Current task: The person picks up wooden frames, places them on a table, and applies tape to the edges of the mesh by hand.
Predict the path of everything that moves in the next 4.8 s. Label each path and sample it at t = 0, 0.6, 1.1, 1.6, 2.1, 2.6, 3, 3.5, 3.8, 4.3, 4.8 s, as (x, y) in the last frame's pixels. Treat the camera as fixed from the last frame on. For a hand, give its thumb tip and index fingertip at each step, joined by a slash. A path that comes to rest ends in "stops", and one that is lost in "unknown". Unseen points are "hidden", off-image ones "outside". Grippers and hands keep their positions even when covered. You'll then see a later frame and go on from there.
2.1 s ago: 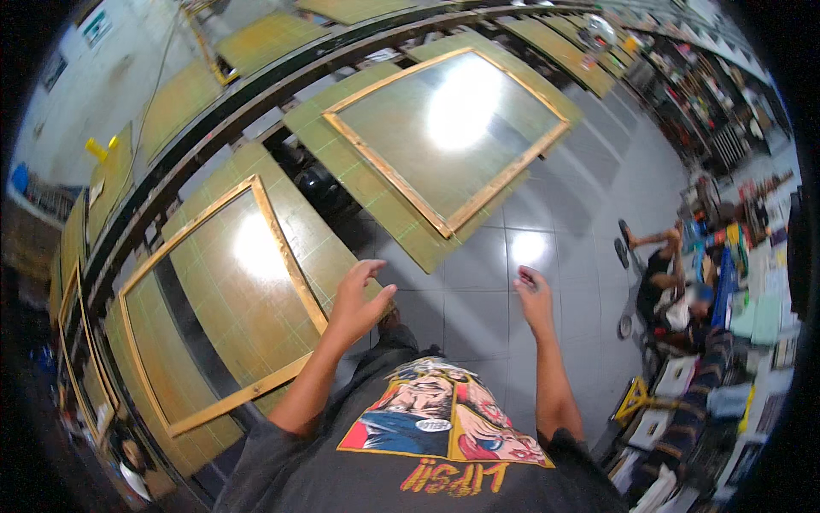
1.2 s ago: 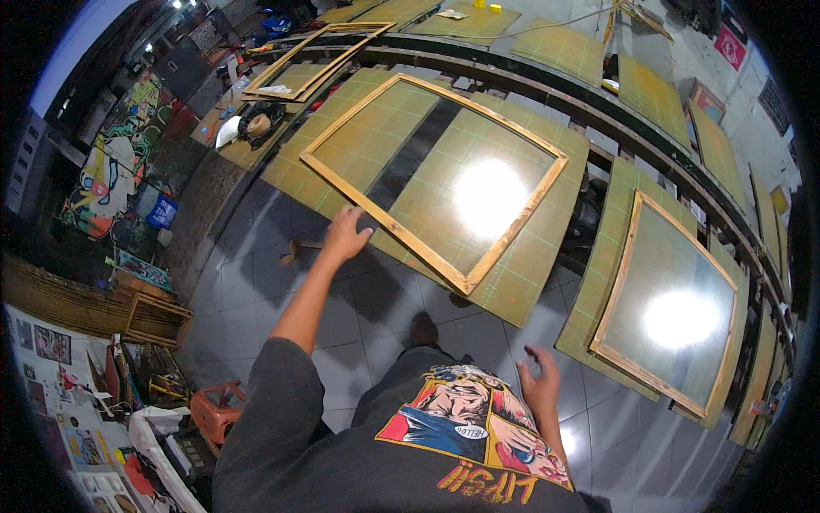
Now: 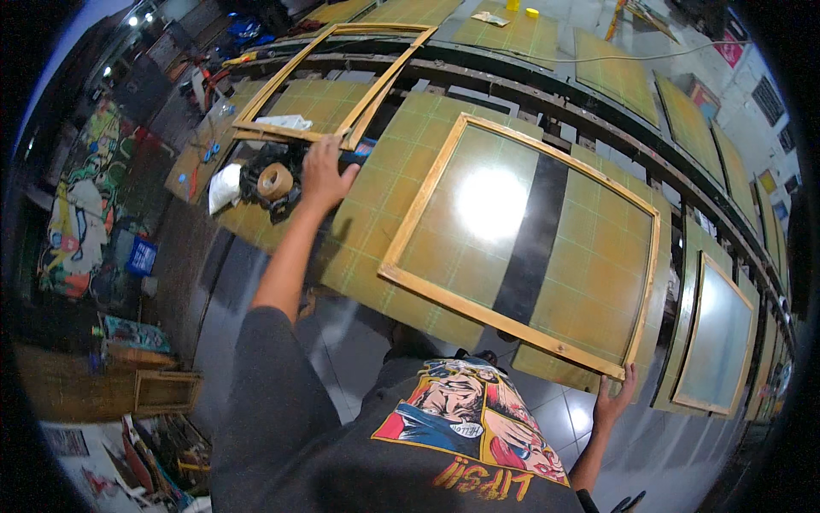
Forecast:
wooden frame with a knot: (333, 77) (330, 76) (336, 49) (511, 69) (566, 234) (554, 243) (547, 241) (544, 246) (542, 244) (549, 254) (552, 240)
left hand: (354, 166)/(337, 137) (356, 136)/(348, 133) (320, 104)/(316, 104) (328, 207)/(320, 171) (402, 281)/(398, 258) (412, 289)/(410, 270) (411, 295)/(416, 275) (409, 293)/(418, 278) (408, 292)/(417, 276) (422, 309)/(434, 283) (636, 420)/(656, 405)
right hand: (606, 381)/(628, 365) (491, 360)/(510, 342) (478, 361)/(500, 347) (708, 396)/(712, 347) (653, 356)/(654, 346) (631, 364)/(635, 359) (628, 368)/(632, 365) (630, 369)/(634, 367) (629, 367)/(633, 365) (626, 379)/(633, 380) (514, 506)/(518, 504)

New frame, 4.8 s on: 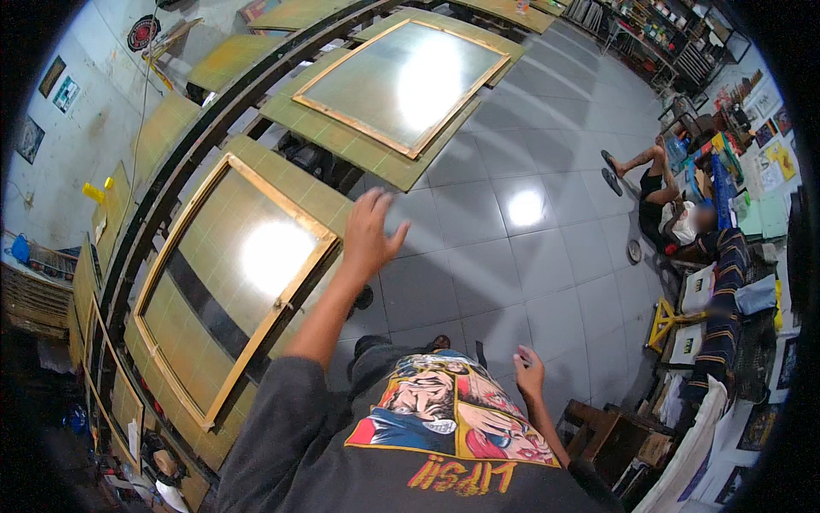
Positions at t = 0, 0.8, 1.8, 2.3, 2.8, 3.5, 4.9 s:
translucent mesh sheet: (404, 83) (404, 83) (404, 83) (404, 83) (404, 83) (395, 107) (397, 106)
left hand: (405, 226)/(390, 199) (442, 150)/(418, 121) (447, 153)/(415, 135) (442, 150)/(412, 137) (419, 182)/(402, 193) (416, 182)/(411, 187) (409, 185)/(411, 189)
right hand: (516, 355)/(520, 348) (540, 196)/(539, 194) (427, 117)/(406, 101) (330, 102)/(321, 93) (313, 106)/(312, 102) (309, 101)/(310, 100) (305, 104)/(306, 100)

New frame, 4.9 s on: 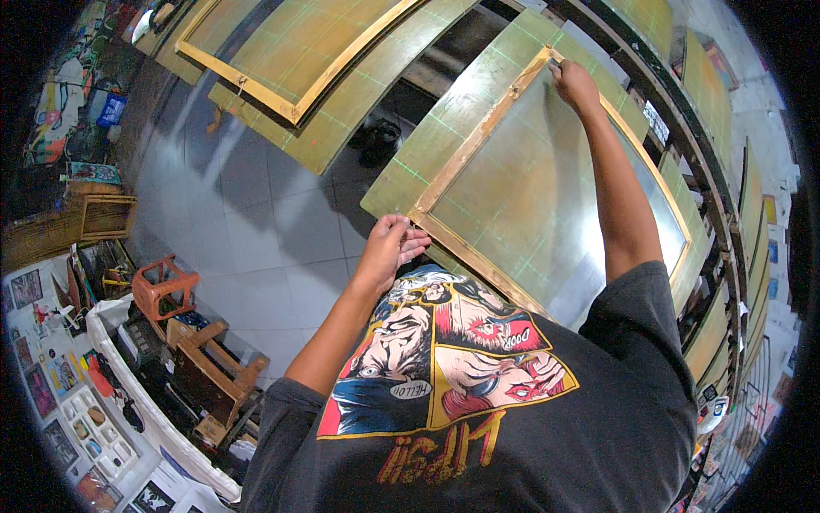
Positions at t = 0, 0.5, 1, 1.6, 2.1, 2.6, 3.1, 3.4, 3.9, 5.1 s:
translucent mesh sheet: (551, 199) (551, 200) (555, 204) (562, 216) (558, 204) (554, 195) (560, 195) (557, 194) (520, 100) (495, 100)
left hand: (404, 217)/(407, 220) (403, 218)/(407, 221) (402, 219)/(411, 223) (417, 218)/(416, 218) (417, 216)/(413, 217) (402, 216)/(403, 220) (416, 211)/(427, 199) (403, 210)/(416, 198) (238, 174)/(250, 154) (288, 66)/(298, 61)
right hand: (550, 67)/(561, 70) (551, 67)/(561, 68) (569, 175)/(576, 153) (554, 346)/(534, 325) (616, 360)/(608, 333) (609, 351)/(610, 339) (605, 360)/(610, 343) (612, 364)/(618, 347) (633, 306)/(644, 284) (568, 287)/(582, 272)

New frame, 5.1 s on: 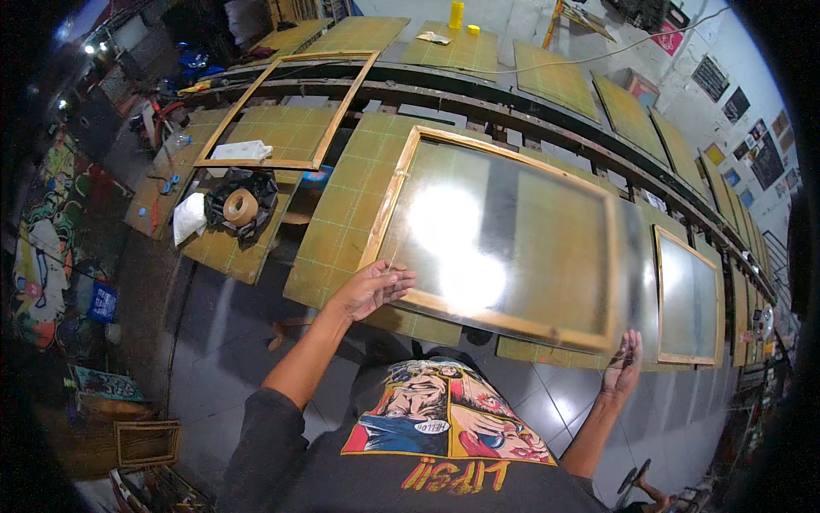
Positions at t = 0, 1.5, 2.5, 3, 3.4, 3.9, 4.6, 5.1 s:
wooden frame with a knot: (500, 233) (500, 233) (500, 233) (500, 233) (500, 233) (500, 233) (475, 224) (477, 225)
translucent mesh sheet: (519, 244) (495, 239) (492, 245) (494, 244) (490, 243) (481, 244) (475, 221) (477, 221)
left hand: (395, 276)/(400, 268) (344, 247)/(349, 240) (345, 250)/(350, 246) (342, 245)/(340, 243) (338, 242)/(337, 243) (316, 227)/(308, 219) (342, 251)/(340, 247) (345, 250)/(338, 245)
right hand: (637, 345)/(637, 332) (593, 324)/(592, 315) (599, 354)/(590, 351) (604, 333)/(607, 333) (599, 331)/(603, 331) (591, 339)/(607, 336) (611, 336)/(618, 336) (608, 326)/(608, 328)

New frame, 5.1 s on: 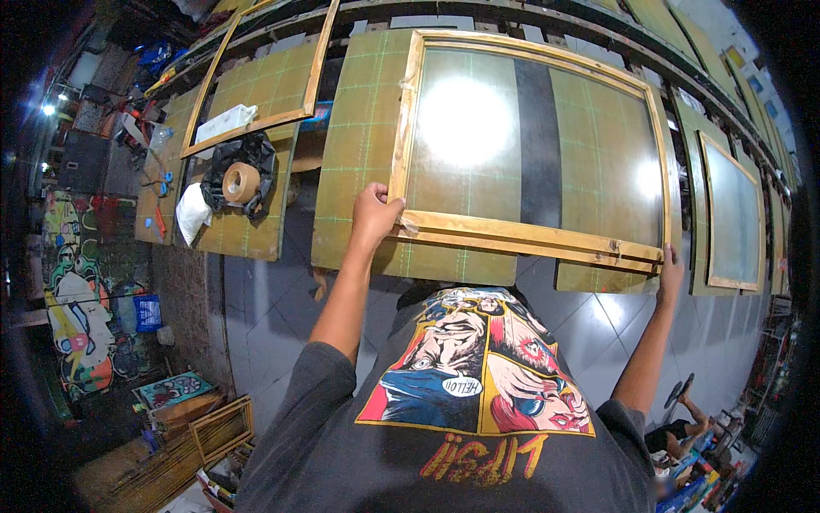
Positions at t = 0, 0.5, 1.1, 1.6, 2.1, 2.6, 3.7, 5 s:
wooden frame with a knot: (538, 147) (540, 145) (541, 152) (540, 158) (537, 153) (536, 152) (526, 159) (560, 152)
translucent mesh sheet: (538, 144) (539, 143) (538, 150) (537, 156) (535, 153) (536, 152) (526, 159) (560, 152)
left hand: (401, 200)/(389, 195) (404, 197)/(391, 188) (399, 192)/(384, 183) (395, 195)/(381, 189) (396, 197)/(382, 185) (413, 150)/(395, 138) (417, 146)/(389, 126) (619, 172)/(618, 144)
right hand: (668, 245)/(666, 245) (664, 232)/(664, 235) (664, 225)/(663, 230) (657, 236)/(662, 238) (658, 243)/(663, 243) (617, 354)/(624, 351) (538, 385)/(547, 381) (653, 348)/(653, 340)

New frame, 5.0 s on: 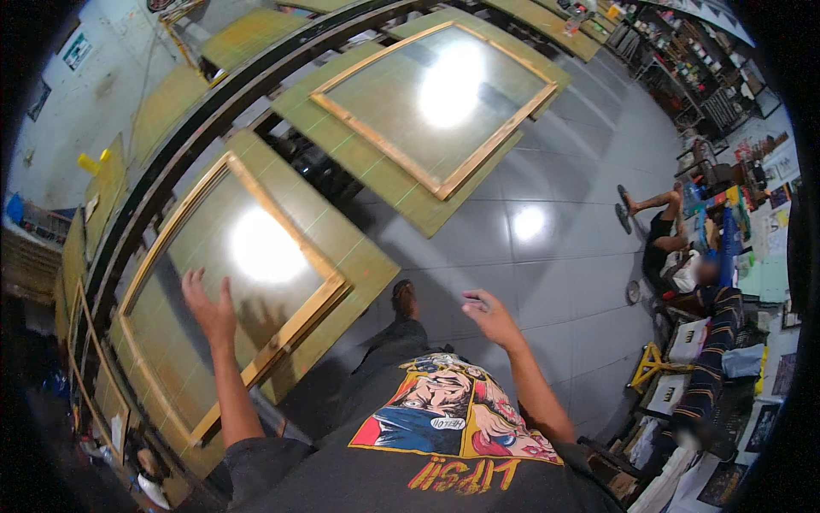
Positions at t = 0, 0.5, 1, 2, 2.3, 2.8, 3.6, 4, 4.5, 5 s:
bare wooden frame: (100, 378) (100, 378) (100, 378) (100, 378) (100, 378) (100, 378) (100, 378) (100, 378) (103, 395) (72, 402)
left hand: (225, 283)/(202, 272) (412, 181)/(395, 148) (412, 178)/(375, 166) (390, 214)/(379, 214) (441, 209)/(425, 212) (453, 209)/(425, 213) (417, 452)/(402, 455) (430, 469)/(428, 473) (363, 508)/(366, 509) outside
right hand: (467, 310)/(466, 297) (568, 223)/(567, 220) (552, 99)/(550, 94) (496, 76)/(487, 65) (437, 152)/(420, 155) (423, 163)/(402, 169) (217, 354)/(217, 363) (114, 376)/(125, 362) (113, 362)/(121, 370) (84, 365)/(93, 374)

